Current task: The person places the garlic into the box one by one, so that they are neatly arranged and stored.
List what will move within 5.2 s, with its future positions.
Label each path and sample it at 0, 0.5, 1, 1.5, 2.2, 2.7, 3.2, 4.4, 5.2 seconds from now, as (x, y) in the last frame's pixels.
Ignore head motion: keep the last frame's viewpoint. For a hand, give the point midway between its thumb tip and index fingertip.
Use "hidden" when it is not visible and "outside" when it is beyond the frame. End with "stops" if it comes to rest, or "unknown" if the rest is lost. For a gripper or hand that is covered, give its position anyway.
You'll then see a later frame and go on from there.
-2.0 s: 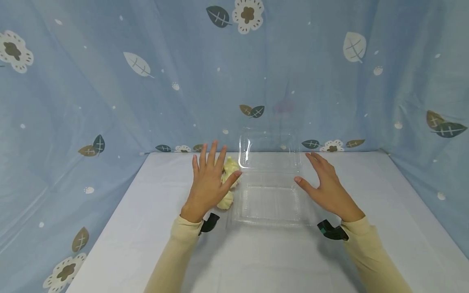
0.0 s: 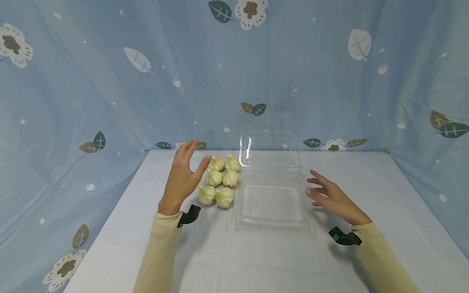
pale garlic bulb: (207, 195) (207, 195) (207, 195) (207, 195) (207, 195) (208, 195) (207, 196) (203, 189) (209, 184)
left hand: (201, 150) (195, 156) (188, 167) (192, 180) (200, 190) (201, 191) (200, 191) (196, 181) (203, 174)
right hand: (307, 182) (303, 195) (303, 198) stops

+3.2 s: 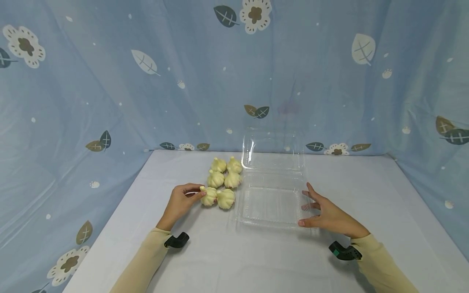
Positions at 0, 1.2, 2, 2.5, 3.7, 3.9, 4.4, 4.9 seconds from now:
pale garlic bulb: (209, 196) (205, 189) (211, 184) (222, 177) (249, 166) (254, 165) (264, 160) (274, 162)
left hand: (202, 191) (198, 181) (205, 175) (216, 168) (245, 156) (250, 153) (262, 149) (272, 151)

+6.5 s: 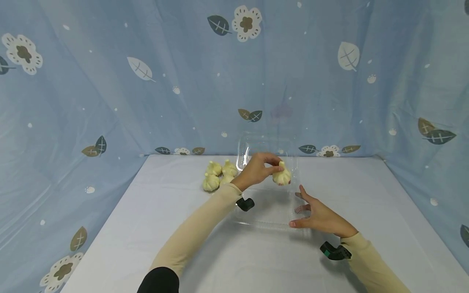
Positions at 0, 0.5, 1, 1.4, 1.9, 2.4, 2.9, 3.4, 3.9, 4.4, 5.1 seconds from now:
pale garlic bulb: (282, 175) (284, 182) (285, 186) (286, 191) (286, 194) (285, 196) stops
left hand: (283, 168) (286, 174) (288, 179) (288, 184) (288, 187) (289, 189) (289, 191) (287, 186) (278, 168) (251, 158) (217, 171)

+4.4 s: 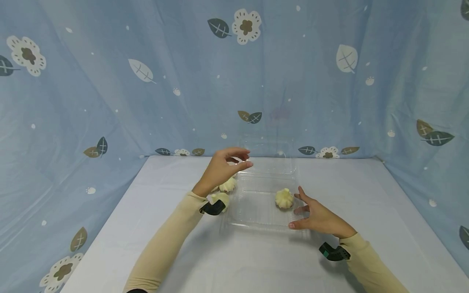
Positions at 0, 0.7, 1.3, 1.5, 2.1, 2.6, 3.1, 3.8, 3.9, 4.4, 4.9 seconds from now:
pale garlic bulb: (221, 200) (221, 200) (221, 200) (221, 200) (221, 200) (222, 201) (220, 202) (216, 198) (215, 196) (214, 190) (219, 190)
left hand: (250, 159) (216, 171) (208, 184) (210, 189) (214, 198) (215, 200) (214, 200) (210, 195) (209, 193) (208, 187) (213, 185)

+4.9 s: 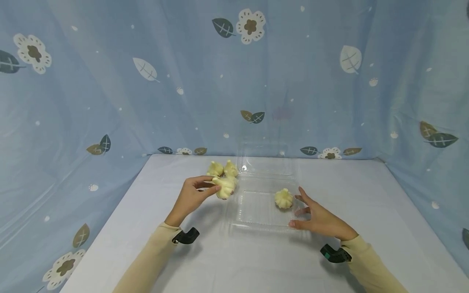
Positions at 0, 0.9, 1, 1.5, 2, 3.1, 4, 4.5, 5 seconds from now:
pale garlic bulb: (224, 188) (243, 191) (245, 192) (255, 193) (265, 196) (280, 205) (285, 214) stops
left hand: (216, 185) (236, 188) (238, 188) (249, 188) (260, 191) (278, 201) (285, 210) stops

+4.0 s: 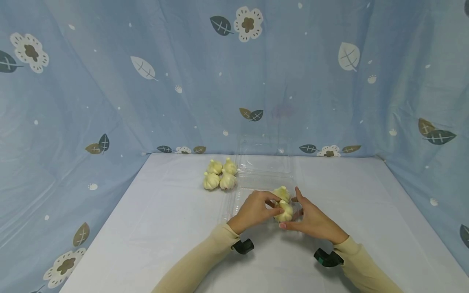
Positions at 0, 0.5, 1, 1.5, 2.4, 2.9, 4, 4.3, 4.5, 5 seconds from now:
left hand: (283, 208) (283, 210) (283, 212) (282, 210) (260, 177) (226, 157) (204, 166) (207, 172) (208, 176) (208, 178)

